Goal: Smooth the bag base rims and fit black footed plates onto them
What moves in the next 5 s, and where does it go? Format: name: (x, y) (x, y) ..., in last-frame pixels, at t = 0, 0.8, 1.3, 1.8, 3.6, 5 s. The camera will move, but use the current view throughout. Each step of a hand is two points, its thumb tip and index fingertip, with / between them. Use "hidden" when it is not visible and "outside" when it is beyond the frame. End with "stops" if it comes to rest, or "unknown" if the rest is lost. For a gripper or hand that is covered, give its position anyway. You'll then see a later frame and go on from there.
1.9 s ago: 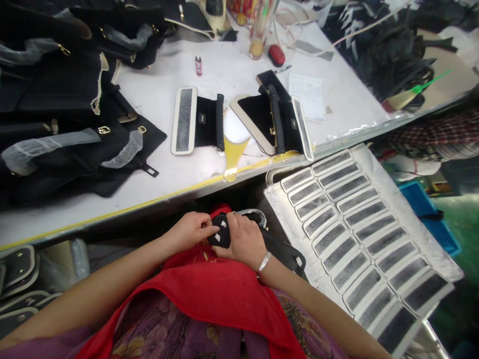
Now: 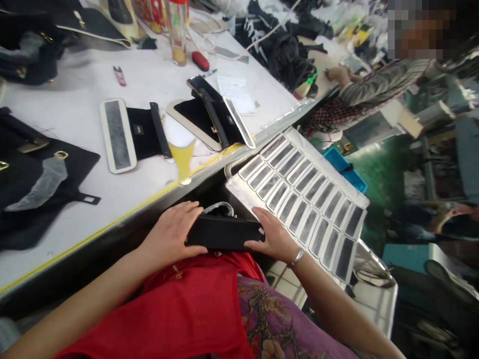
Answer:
black handbag with footed base: (223, 232) (220, 234) (227, 235) (228, 235) (235, 239) (205, 212)
left hand: (204, 245)/(202, 209) (252, 254)/(251, 222) (261, 254)/(256, 227) (259, 240)/(253, 222) (222, 259)/(220, 216) (197, 209)/(183, 179)
right hand: (246, 243)/(251, 209) (263, 235)/(259, 224) (265, 239)/(259, 229) (267, 239)/(262, 226) (264, 230)/(248, 231) (283, 239)/(276, 236)

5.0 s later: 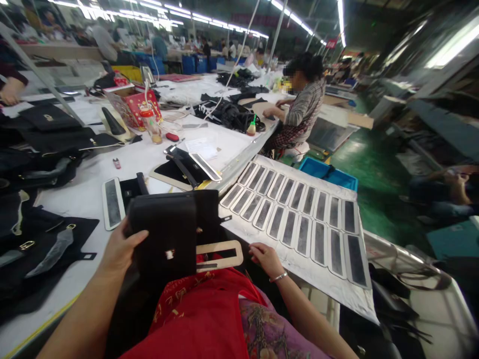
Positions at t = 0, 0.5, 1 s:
black handbag with footed base: (166, 235) (80, 281) outside
right hand: (251, 248)/(248, 247) (57, 325)/(63, 293) (47, 322)/(77, 290)

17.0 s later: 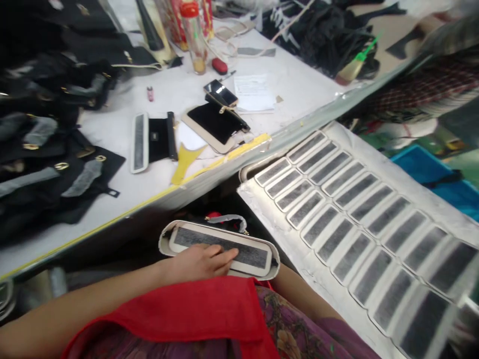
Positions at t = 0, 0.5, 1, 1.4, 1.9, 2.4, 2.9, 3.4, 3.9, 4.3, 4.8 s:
black handbag with open cream rim: (219, 249) (219, 251) (209, 247) (213, 250) (213, 252) (214, 253) (215, 251) (212, 248) (209, 248) (208, 249) (204, 247)
black lining insert with cream and grey base: (220, 248) (218, 247) (211, 245) (215, 245) (215, 247) (217, 248) (217, 246) (215, 245) (211, 245) (209, 245) (205, 243)
left hand: (219, 269)/(226, 265) (168, 233)/(164, 236) unknown

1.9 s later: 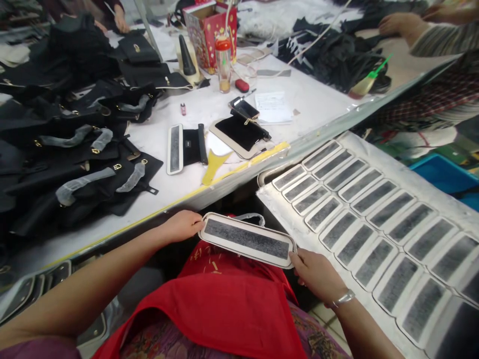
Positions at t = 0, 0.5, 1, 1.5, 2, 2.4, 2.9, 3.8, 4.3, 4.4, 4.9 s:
black handbag with open cream rim: (248, 242) (249, 243) (249, 242) (246, 241) (243, 238) (240, 240) (237, 238) (240, 240) (242, 237) (241, 237) (243, 246)
black lining insert with cream and grey base: (248, 239) (249, 240) (249, 239) (246, 238) (244, 237) (240, 238) (238, 236) (240, 237) (242, 235) (242, 234) (245, 243)
left hand: (206, 223)/(197, 232) (208, 223)/(199, 233) (209, 219)/(201, 230) (210, 224)/(197, 228) (240, 240)/(240, 236) (274, 264)/(285, 254) (272, 270)/(283, 253) (207, 218)/(206, 219) (205, 220)/(198, 223) (205, 220)/(197, 224) (257, 233)/(266, 224)
right hand: (291, 250)/(295, 268) (292, 253)/(294, 268) (294, 252)/(294, 268) (290, 251)/(292, 266) (289, 252)/(290, 263) (294, 253)/(294, 265) (291, 246)/(291, 262) (278, 247)/(292, 259) (277, 243)/(291, 256) (278, 244)/(292, 257) (276, 240)/(272, 229)

